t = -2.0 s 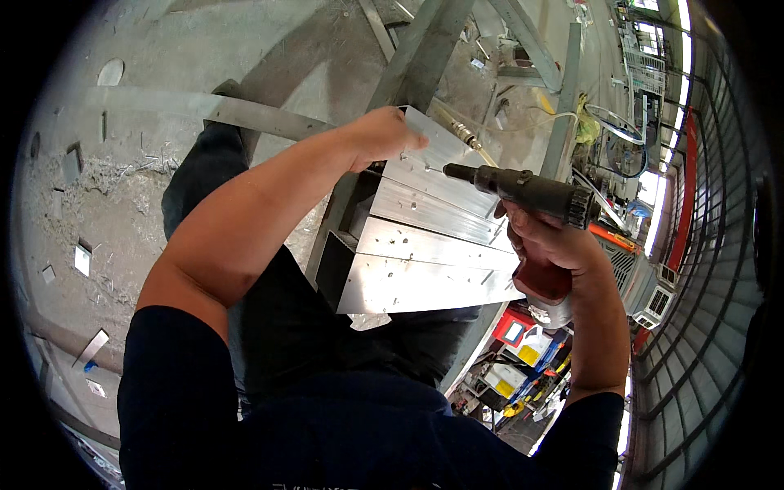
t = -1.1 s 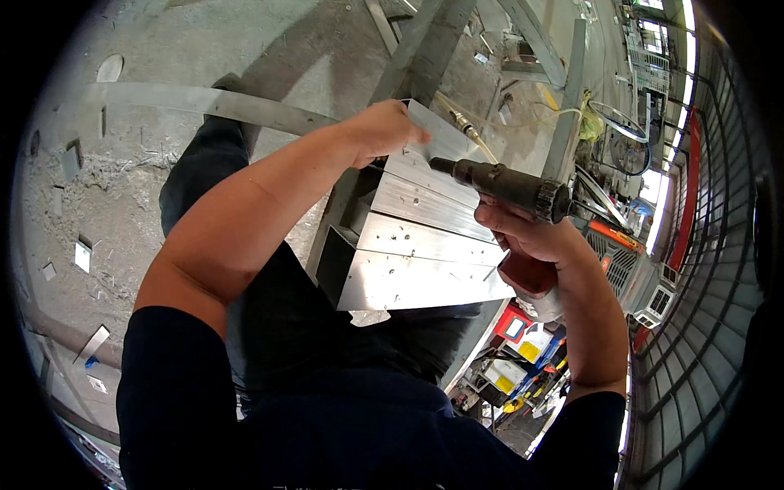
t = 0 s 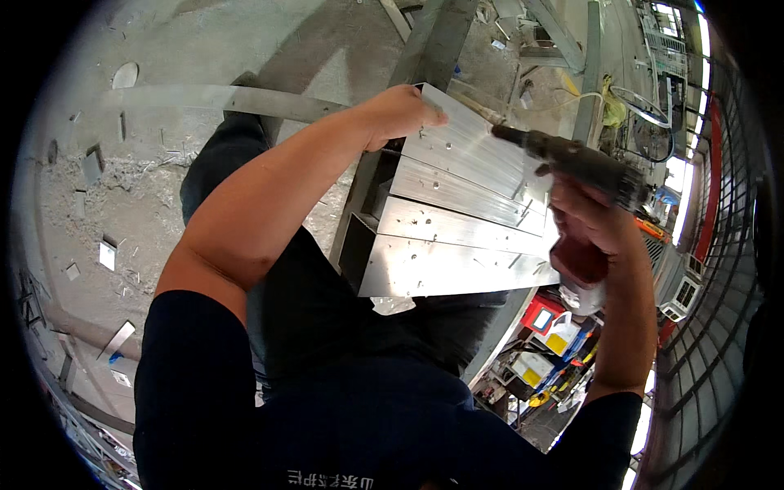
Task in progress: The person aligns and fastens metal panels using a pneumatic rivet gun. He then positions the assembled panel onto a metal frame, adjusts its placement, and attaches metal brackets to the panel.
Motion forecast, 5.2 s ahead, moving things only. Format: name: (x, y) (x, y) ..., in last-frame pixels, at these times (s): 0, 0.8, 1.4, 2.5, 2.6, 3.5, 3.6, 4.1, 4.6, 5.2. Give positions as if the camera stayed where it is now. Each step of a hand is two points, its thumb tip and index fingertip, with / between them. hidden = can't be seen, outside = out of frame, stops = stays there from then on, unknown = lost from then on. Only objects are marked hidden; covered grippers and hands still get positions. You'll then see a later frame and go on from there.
pneumatic rivet gun: (582, 196) (553, 365) (500, 379) (596, 386) (596, 380) (595, 354) (595, 352) (532, 389) (545, 367) (574, 311)
translucent air hose: (484, 110) (553, 246) (519, 262) (581, 294) (582, 300) (563, 217) (558, 204) (587, 193) (616, 226) (624, 251)
left hand: (446, 121)/(424, 118) (350, 77)/(344, 90) (278, 240)/(263, 239) (482, 314)/(444, 314) (550, 295)/(518, 312) (669, 226)/(651, 246) (683, 195)/(670, 211) (700, 174)/(695, 181) (679, 237)/(675, 242) (661, 266)/(659, 257)
right hand: (547, 195)/(545, 179) (523, 379)/(539, 356) (482, 393)/(490, 369) (603, 400)/(595, 370) (608, 387)/(597, 360) (600, 347)/(603, 339) (599, 350)/(599, 345) (545, 406)/(536, 392) (559, 381)/(550, 370) (585, 316)/(578, 307)

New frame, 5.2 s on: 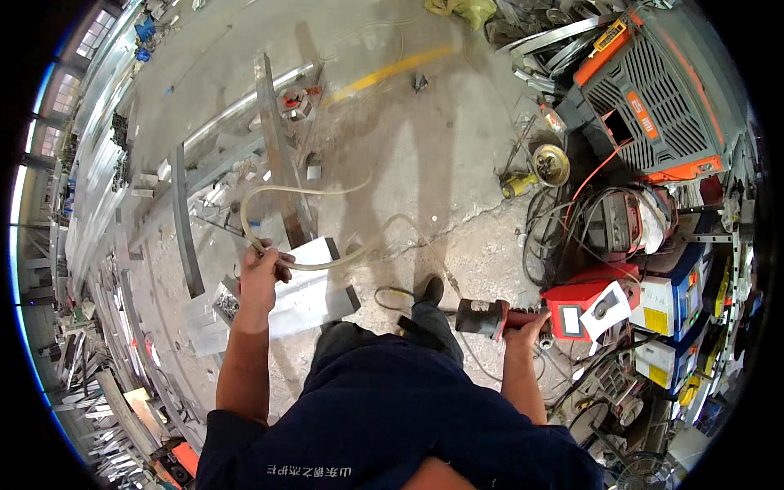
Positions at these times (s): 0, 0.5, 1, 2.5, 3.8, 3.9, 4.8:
pneumatic rivet gun: (502, 320) (513, 294) (479, 140) (320, 121) hidden hidden hidden
translucent air hose: (294, 265) (307, 214) (297, 19) (300, 74) stops
left hand: (273, 250)/(272, 240) (314, 220)/(311, 218) (289, 10)/(283, 1) (282, 136)/(260, 142) (244, 169)/(256, 174) (241, 239)/(251, 242) (240, 299)/(245, 299)
right hand: (548, 312)/(524, 304) (553, 285)/(532, 283) (540, 141)/(514, 138) (327, 129)/(331, 122) (306, 119)/(315, 120) (300, 139)/(309, 139) (275, 161)/(275, 155)

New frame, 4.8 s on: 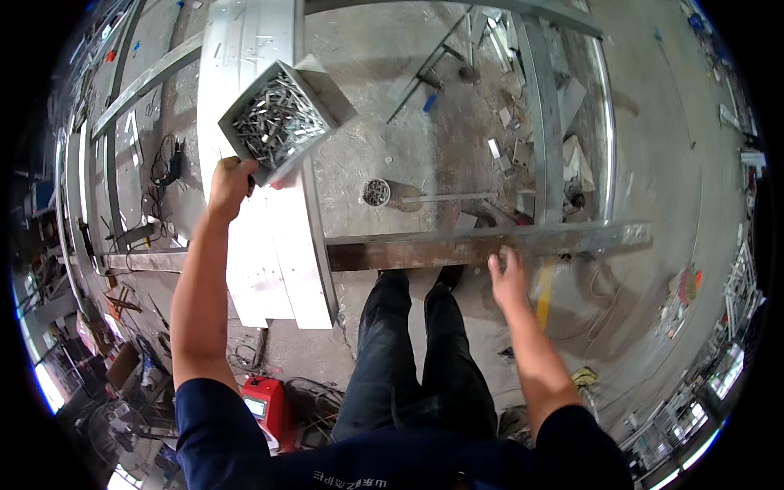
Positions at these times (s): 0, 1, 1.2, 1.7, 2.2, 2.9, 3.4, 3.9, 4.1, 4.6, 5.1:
square metal box of rivets: (282, 120) (433, 168) stops
red tape measure: (282, 180) (282, 180) (282, 180) (271, 172) (325, 205) (400, 250) stops
wide aluminum profile: (294, 184) (294, 184) (294, 184) (294, 184) (294, 184) (294, 184) (225, 136) (290, 129) (287, 132) (276, 117) (287, 113)
left hand: (255, 162)/(255, 175) (426, 196)/(414, 192) (443, 192)/(433, 179) (277, 177)/(264, 155) (413, 272)/(414, 242) (223, 226)/(206, 232) (230, 208)/(227, 221) (227, 209)/(222, 222) (224, 211)/(219, 224) (228, 211)/(223, 224) (231, 211)/(226, 224)
right hand: (490, 260)/(501, 251) (487, 235)/(496, 228) (489, 235)/(497, 229) (492, 227)/(499, 221) (496, 229)/(502, 224) (388, 206)/(400, 192) (310, 200)/(335, 185) (360, 200)/(364, 200) (352, 201)/(357, 200) (314, 205)/(330, 188) (311, 186)/(343, 165)

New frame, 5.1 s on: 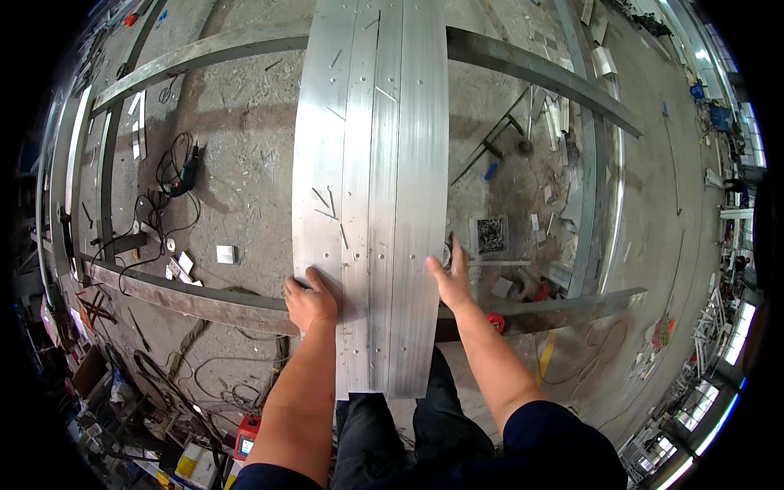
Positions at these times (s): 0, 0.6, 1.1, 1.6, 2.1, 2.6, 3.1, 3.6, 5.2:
long flat metal strip: hidden hidden hidden hidden hidden outside (638, 97) (628, 438) (540, 387)
left hand: (311, 269)/(294, 279) (314, 273)/(298, 270) (422, 147)/(396, 110) (429, 161)/(418, 122) (444, 166)/(434, 130) (441, 168)/(432, 132) (423, 158)/(420, 123) (491, 253)/(481, 237) (514, 385)/(508, 370)
right hand: (427, 260)/(450, 239) (401, 227)/(441, 201) (399, 236)/(437, 205) (473, 131)/(470, 138) (432, 7)/(431, 18) outside (617, 109)/(616, 109) (638, 432)/(638, 423) (519, 459)/(521, 459)

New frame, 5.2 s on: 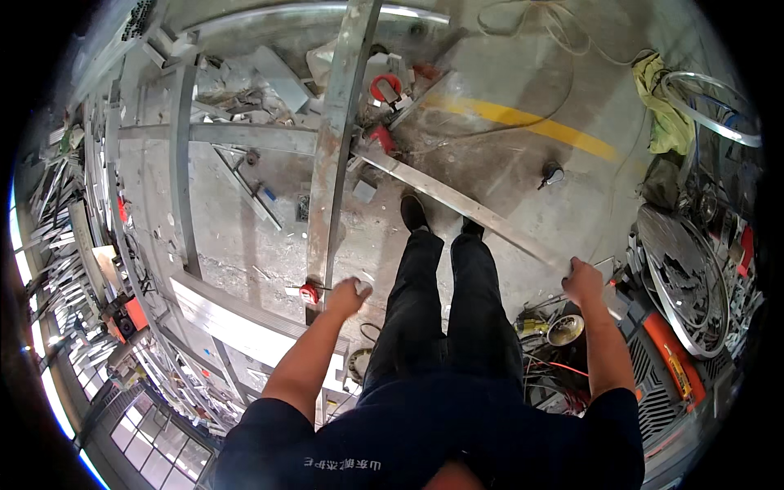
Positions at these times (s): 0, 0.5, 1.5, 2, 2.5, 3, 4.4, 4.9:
wide aluminum profile: (233, 337) (233, 337) (233, 337) (233, 337) (233, 337) (233, 337) (261, 345) (247, 358)
long flat metal strip: (459, 205) (422, 167) hidden hidden hidden hidden hidden hidden
left hand: (372, 290)/(358, 286) (344, 183)/(306, 179) (353, 185)/(315, 178) (352, 180)/(319, 172) (389, 336)/(391, 339) (296, 370)/(299, 369) (289, 365)/(298, 346) (276, 367)/(269, 372)
right hand: (566, 278)/(574, 271) (470, 187)/(473, 170) (394, 139)/(397, 155) (467, 298)/(476, 283) (413, 259)/(421, 238) (263, 313)/(269, 295) (272, 313)/(282, 300) (272, 313)/(284, 303)

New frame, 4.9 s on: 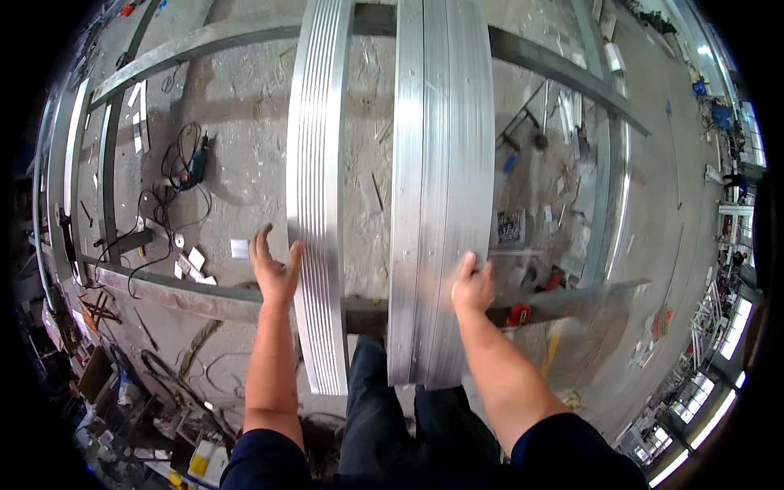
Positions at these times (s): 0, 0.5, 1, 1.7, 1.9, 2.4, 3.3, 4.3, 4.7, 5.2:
narrow aluminum profile: (407, 171) (401, 179) (392, 173) (385, 174) (385, 174) (388, 177) (395, 206) (396, 210) (397, 201) (367, 178)
left hand: (292, 244)/(265, 226) (413, 241)/(388, 236) (373, 232)/(386, 261) (360, 231)/(375, 240) (361, 229)/(374, 240) (373, 234)/(382, 249) (388, 230)/(387, 228) (376, 432)/(377, 418) (427, 282)/(378, 261) (387, 275)/(356, 261)

